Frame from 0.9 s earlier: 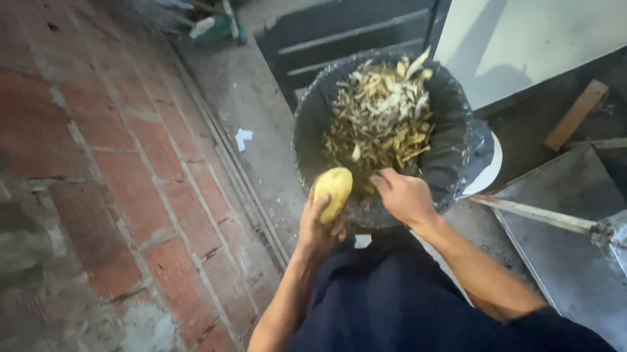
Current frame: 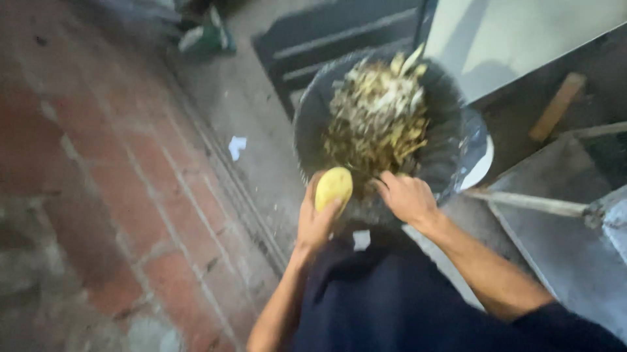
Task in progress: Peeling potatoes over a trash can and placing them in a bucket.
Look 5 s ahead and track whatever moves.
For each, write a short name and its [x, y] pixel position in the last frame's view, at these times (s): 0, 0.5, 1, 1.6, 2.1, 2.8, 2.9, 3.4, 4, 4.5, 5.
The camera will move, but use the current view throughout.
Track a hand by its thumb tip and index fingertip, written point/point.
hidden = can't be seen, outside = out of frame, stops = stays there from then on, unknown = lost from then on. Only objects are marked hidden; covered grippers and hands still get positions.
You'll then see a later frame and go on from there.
partly peeled yellow potato: [334, 191] [358, 198] [366, 197] [372, 186] [374, 196] [365, 201] [361, 201] [359, 197] [351, 200] [344, 198] [342, 191]
small dark vegetable peeler: [372, 183] [394, 185] [395, 184] [397, 172] [396, 193] [394, 190] [389, 187] [384, 185] [385, 184] [374, 197] [398, 184]
left hand: [342, 198]/[328, 172] [363, 205]/[349, 177] [372, 204]/[353, 182] [392, 201]/[364, 178] [394, 210]/[367, 181] [380, 214]/[363, 194] [379, 215]/[362, 196] [371, 208]/[364, 190] [328, 188]/[360, 200] [323, 188]/[357, 199] [350, 204]/[349, 182]
right hand: [373, 189]/[383, 187] [392, 185]/[399, 182] [402, 184]/[400, 177] [395, 159]/[396, 171] [402, 188]/[404, 180] [397, 184]/[408, 180] [393, 191]/[404, 185] [388, 188]/[397, 182] [379, 187]/[391, 186] [376, 200]/[385, 195] [392, 188]/[399, 183]

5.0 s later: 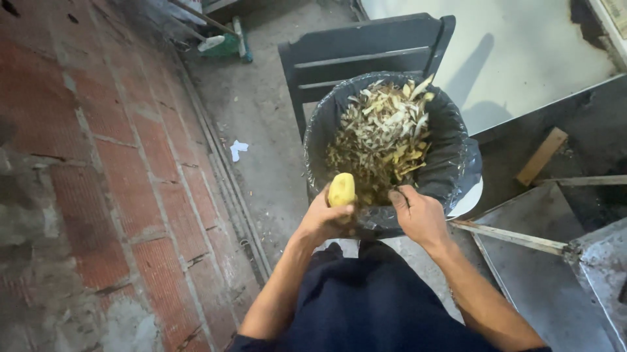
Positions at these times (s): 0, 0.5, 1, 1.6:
partly peeled yellow potato: [342, 193] [342, 197] [329, 191] [387, 191]
small dark vegetable peeler: [395, 191] [376, 193] [414, 216] [473, 256]
left hand: [349, 205]/[349, 186] [354, 214]/[329, 186] [346, 203]/[326, 178] [377, 192]/[400, 166]
right hand: [389, 194]/[396, 191] [375, 198]/[386, 200] [419, 213]/[430, 220] [483, 269]/[482, 269]

